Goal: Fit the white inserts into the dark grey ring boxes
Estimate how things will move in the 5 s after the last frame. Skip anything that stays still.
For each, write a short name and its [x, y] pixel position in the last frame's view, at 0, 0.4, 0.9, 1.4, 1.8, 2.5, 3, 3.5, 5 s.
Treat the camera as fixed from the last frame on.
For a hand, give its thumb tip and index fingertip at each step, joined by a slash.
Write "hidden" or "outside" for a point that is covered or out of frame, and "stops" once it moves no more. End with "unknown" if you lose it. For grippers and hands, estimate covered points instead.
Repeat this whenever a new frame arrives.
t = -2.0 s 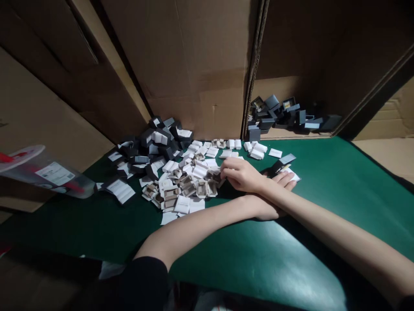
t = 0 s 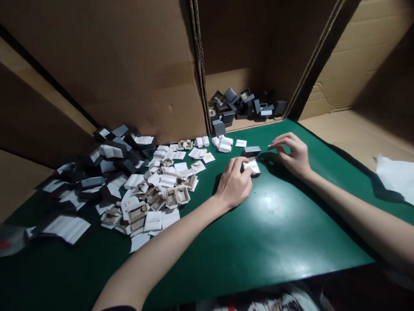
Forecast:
dark grey ring box: [252, 161] [246, 158] [246, 160] [246, 164] [249, 165] [253, 167] [254, 169] [255, 171] [258, 172]
flat white lid insert: hidden [252, 164] [253, 163] [260, 163] [262, 150] [254, 161] [252, 162] [254, 162] [254, 165]
left hand: [249, 178]/[254, 174] [246, 175]/[249, 162] [248, 177]/[245, 162] [253, 180]/[244, 163] [249, 178]/[247, 165] [253, 181]/[252, 159] [257, 181]/[247, 155] [261, 186]/[255, 161] [262, 186]/[255, 171]
right hand: [277, 145]/[272, 148] [259, 169]/[254, 171] [256, 166]/[253, 160] [259, 162]/[260, 161] [267, 149]/[266, 147] [260, 157]/[257, 156] [258, 158]/[249, 155] [258, 159]/[254, 152] [256, 167]/[253, 157]

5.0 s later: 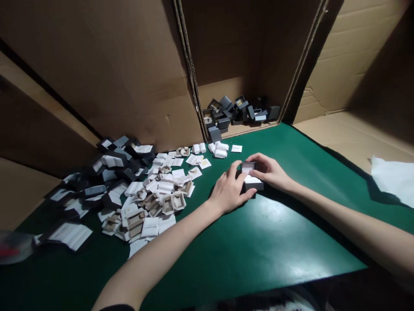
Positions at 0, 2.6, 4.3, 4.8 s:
left hand: [256, 191]/[250, 175] [56, 144]/[29, 126] unknown
right hand: [250, 172]/[247, 162] [252, 181]/[250, 176] unknown

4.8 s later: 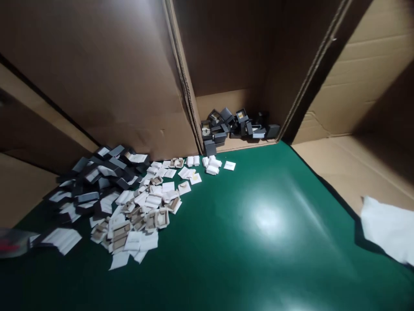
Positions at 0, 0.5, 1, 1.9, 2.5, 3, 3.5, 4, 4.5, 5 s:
dark grey ring box: [210, 148] [210, 148] [210, 148] [210, 148] [225, 152] [252, 163] [241, 167] [239, 169] [239, 173] [237, 174]
white slotted ring insert: [212, 170] [212, 170] [215, 172] [221, 175] [215, 181] [222, 176] [224, 177] [223, 181] [219, 181] [215, 182]
white slotted ring insert: [215, 163] [215, 163] hidden hidden hidden [215, 180] [216, 179] [213, 181] [209, 182] [205, 183]

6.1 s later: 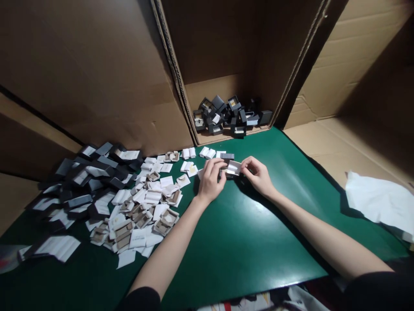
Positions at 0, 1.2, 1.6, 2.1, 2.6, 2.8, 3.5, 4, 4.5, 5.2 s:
dark grey ring box: [228, 163] [230, 166] [230, 166] [230, 167] [230, 167] [230, 167] [230, 166] [232, 166] [236, 160] [236, 161]
left hand: [223, 172]/[227, 165] [231, 180]/[224, 158] [232, 179]/[224, 158] [234, 180]/[224, 158] [234, 180]/[224, 158] [234, 180]/[224, 158] [231, 179]/[224, 158] [233, 180]/[226, 158] [223, 170]/[222, 158] [219, 174]/[221, 159]
right hand: [242, 168]/[242, 170] [240, 175]/[228, 168] [241, 175]/[230, 169] [240, 173]/[231, 170] [240, 173]/[232, 170] [239, 174]/[230, 171] [239, 176]/[228, 175] [240, 178]/[230, 175] [243, 175]/[233, 168] [239, 174]/[231, 172]

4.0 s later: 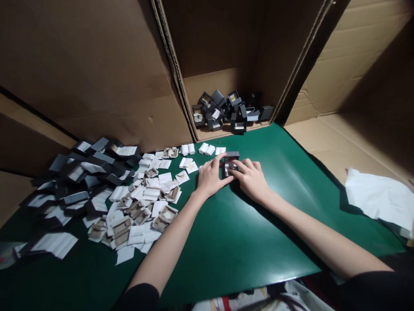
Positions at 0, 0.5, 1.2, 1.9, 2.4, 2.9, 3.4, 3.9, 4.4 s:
dark grey ring box: [232, 162] [236, 157] stops
white slotted ring insert: [231, 166] [235, 161] [234, 162] [226, 167] [226, 168] [228, 174] [228, 172] [233, 167] [234, 168]
left hand: [232, 177]/[225, 155] [222, 167]/[222, 154] [219, 170]/[220, 155] [227, 174]/[227, 159] [228, 174]/[229, 161] [225, 176]/[230, 170] [228, 176]/[228, 168] [230, 176]/[230, 161] [230, 176]/[229, 163]
right hand: [239, 175]/[229, 172] [243, 171]/[232, 164] [239, 170]/[230, 169] [236, 172]/[231, 169] [236, 173]/[233, 166] [231, 184]/[231, 163] [233, 180]/[230, 166] [237, 176]/[236, 161] [237, 175]/[235, 163]

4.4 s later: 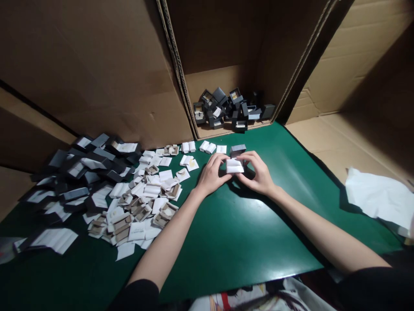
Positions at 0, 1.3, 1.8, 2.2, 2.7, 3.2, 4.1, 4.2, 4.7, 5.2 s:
white slotted ring insert: [235, 166] [232, 169] [233, 170] [232, 170] [243, 161] [239, 165] [235, 166] [236, 165] [232, 164] [229, 171]
left hand: [230, 174]/[230, 161] [228, 167]/[229, 164] [229, 167]/[229, 165] [228, 167]/[229, 164] [228, 167]/[231, 162] [229, 168]/[232, 164] [230, 174]/[232, 160] [231, 174]/[231, 158] [224, 163]/[223, 164] [224, 163]/[225, 167]
right hand: [238, 173]/[237, 160] [234, 176]/[232, 162] [233, 177]/[232, 163] [233, 177]/[233, 163] [248, 161]/[247, 156] [240, 172]/[239, 160] [236, 173]/[236, 161] [236, 173]/[237, 161] [241, 168]/[236, 164] [236, 179]/[230, 164]

